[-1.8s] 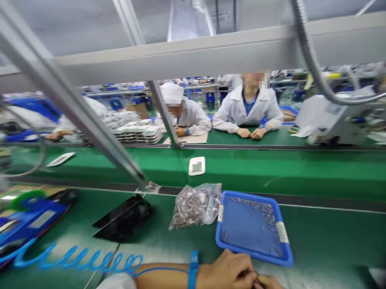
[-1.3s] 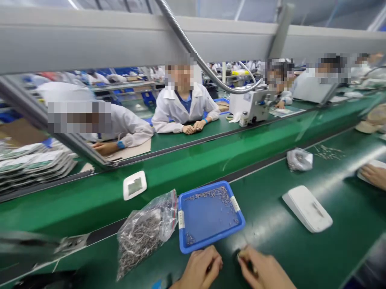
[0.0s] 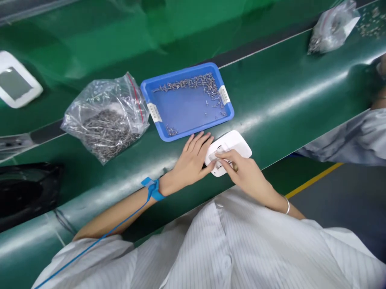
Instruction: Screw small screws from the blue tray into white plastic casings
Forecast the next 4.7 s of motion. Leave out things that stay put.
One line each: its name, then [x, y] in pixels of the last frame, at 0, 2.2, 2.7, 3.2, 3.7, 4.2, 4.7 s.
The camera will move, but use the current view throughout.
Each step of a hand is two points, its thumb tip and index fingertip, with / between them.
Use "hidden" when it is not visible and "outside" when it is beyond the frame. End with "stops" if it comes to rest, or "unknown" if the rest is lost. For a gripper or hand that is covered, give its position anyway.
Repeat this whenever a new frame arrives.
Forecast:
white plastic casing: [229, 151] [210, 159] [204, 158] [222, 156] [237, 169] [65, 143] hidden
yellow-handled screwdriver: hidden [226, 148] [221, 147] [217, 157] [228, 141] [237, 126] [237, 126]
left hand: [217, 160]/[213, 138] [211, 153]/[216, 137] [213, 155]/[216, 137] [215, 166]/[215, 136] [229, 180]/[230, 146] unknown
right hand: [220, 162]/[216, 156] [236, 109]/[234, 151] [201, 117]/[203, 141] [216, 210]/[222, 199] [206, 108]/[207, 109] [205, 116]/[205, 118] [205, 112]/[202, 115]

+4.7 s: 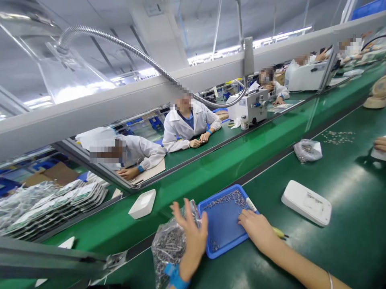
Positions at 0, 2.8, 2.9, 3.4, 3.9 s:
white plastic casing: [306, 203] [306, 203] [306, 203] [300, 199] [274, 277]
right hand: [243, 221]/[241, 224] [235, 254]/[231, 254] [237, 256]/[233, 256] [307, 217]/[306, 207] outside

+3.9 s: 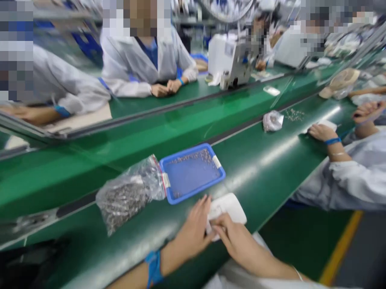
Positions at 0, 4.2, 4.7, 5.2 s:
white plastic casing: [227, 214] hidden [223, 208] [217, 214]
left hand: [218, 234]/[211, 202] [96, 160]/[86, 155] [190, 209]/[201, 203] unknown

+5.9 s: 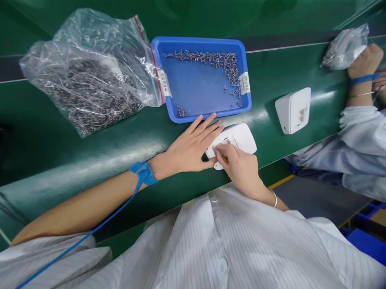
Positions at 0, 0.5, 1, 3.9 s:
yellow-handled screwdriver: hidden hidden [244, 152] [246, 116]
left hand: [218, 156]/[224, 128] [217, 157]/[226, 128] [216, 147]/[222, 130] unknown
right hand: [219, 151]/[220, 149] [217, 150]/[219, 156] [295, 150]/[219, 146] [221, 87]/[217, 88]

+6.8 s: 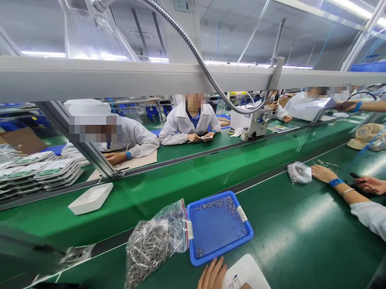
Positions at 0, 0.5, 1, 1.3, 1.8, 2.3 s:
white plastic casing: [246, 275] [249, 281] outside [258, 287] [260, 282] [259, 286]
yellow-handled screwdriver: outside outside outside outside outside [252, 288]

